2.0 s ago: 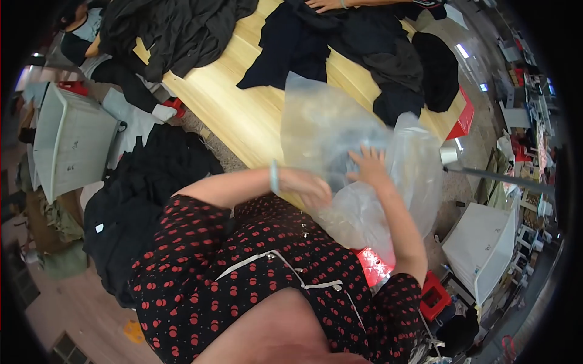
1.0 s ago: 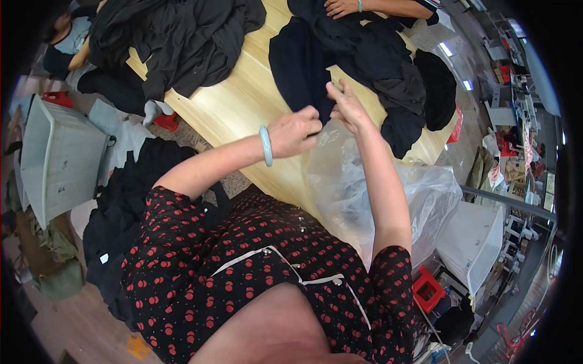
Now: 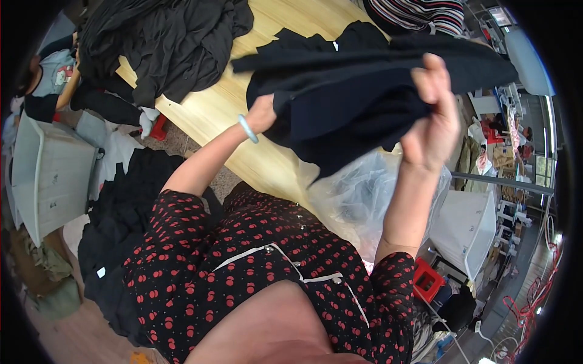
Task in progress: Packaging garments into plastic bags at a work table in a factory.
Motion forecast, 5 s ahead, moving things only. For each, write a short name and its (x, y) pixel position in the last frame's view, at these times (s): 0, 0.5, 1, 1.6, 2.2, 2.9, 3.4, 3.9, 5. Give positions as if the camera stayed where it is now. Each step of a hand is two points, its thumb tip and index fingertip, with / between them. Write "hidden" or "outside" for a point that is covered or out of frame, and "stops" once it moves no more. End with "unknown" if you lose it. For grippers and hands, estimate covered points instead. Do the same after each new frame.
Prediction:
dark navy garment: (342, 118) (299, 151) (290, 151) (288, 149) (291, 148) stops
left hand: (285, 104)/(292, 98) (262, 114)/(271, 121) (254, 144)/(250, 142) (257, 141)/(254, 143) (265, 133)/(267, 135) (271, 135)/(270, 136) (272, 137)/(261, 138) (269, 146)/(264, 141) (268, 139)/(271, 142)
right hand: (440, 78)/(423, 53) (373, 113)/(373, 109) (267, 143)/(267, 135) (266, 146)/(265, 142) (277, 138)/(273, 134) (279, 139)/(278, 134) (280, 139)/(279, 139) (281, 143)/(281, 145) (275, 143)/(275, 142)

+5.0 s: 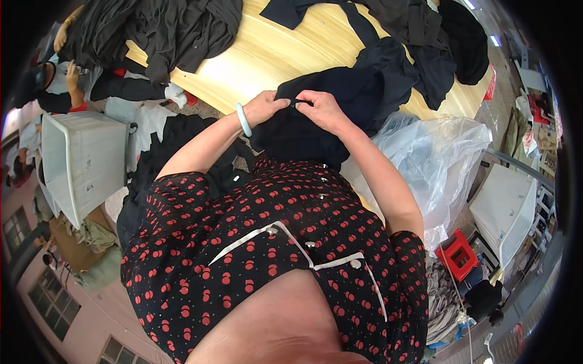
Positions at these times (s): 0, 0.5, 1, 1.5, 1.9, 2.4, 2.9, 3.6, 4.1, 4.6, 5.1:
left hand: (290, 103)/(294, 105) (290, 113)/(292, 111) (281, 119)/(280, 111) (301, 100)/(290, 92) (303, 87)/(297, 89) (309, 92)/(304, 96) (307, 92)/(304, 97) (310, 99)/(304, 98) (306, 100)/(302, 100) (301, 106)/(302, 103) (313, 105)/(297, 101)
right hand: (298, 107)/(298, 105) (295, 106)/(295, 109) (301, 115)/(299, 113) (308, 119)/(309, 119) (315, 102)/(313, 97) (320, 100)/(318, 97) (320, 103)/(316, 97) (316, 102)/(314, 97) (316, 101)/(315, 98) (311, 107)/(310, 103) (321, 119)/(322, 115)

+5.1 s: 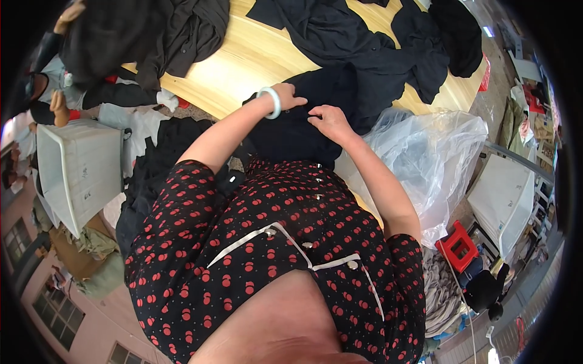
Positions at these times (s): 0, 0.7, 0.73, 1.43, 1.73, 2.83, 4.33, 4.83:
dark navy garment: (302, 118) (305, 121) (306, 121) (307, 117) (303, 117) (301, 128) (297, 129) (296, 131)
left hand: (304, 104)/(288, 101) (309, 92)/(313, 94) (308, 96)/(311, 98) (314, 73)/(310, 78) (310, 75)/(306, 79) (306, 103)/(294, 102) (300, 94)/(294, 98) (296, 96)/(287, 100)
right hand: (312, 119)/(314, 115) (324, 85)/(323, 81) (324, 87)/(322, 82) (325, 88)/(322, 83) (320, 91)/(320, 86) (313, 103)/(315, 104) (307, 102)/(310, 94) (309, 102)/(307, 96)

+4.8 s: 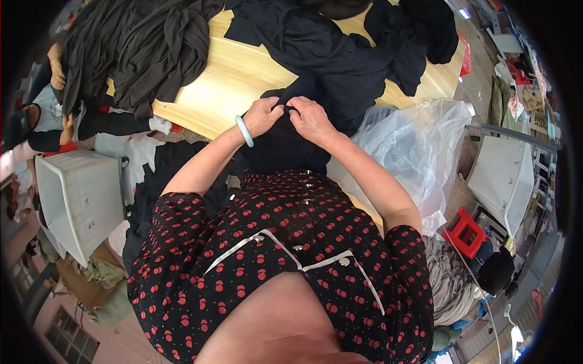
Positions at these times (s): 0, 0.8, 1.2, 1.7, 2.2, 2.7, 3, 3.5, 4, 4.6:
clear plastic bag: (410, 158) (410, 158) (410, 158) (412, 169) (432, 194) (419, 197) (430, 215) (470, 285) (458, 269) (451, 262)
dark navy garment: (285, 141) (295, 141) (445, 154) (445, 153) (445, 153) (402, 183) (405, 203) hidden hidden (436, 242)
left hand: (281, 108)/(272, 112) (301, 151)/(318, 120) (357, 72)/(359, 73) (421, 135)/(411, 123) (424, 121)/(428, 116) (377, 161)/(400, 161) (439, 135)/(450, 135) (500, 329)/(508, 321) (475, 219)/(474, 217) (393, 187)/(395, 187)
right hand: (293, 112)/(291, 106) (258, 153)/(263, 112) (550, 205)/(548, 175) unknown

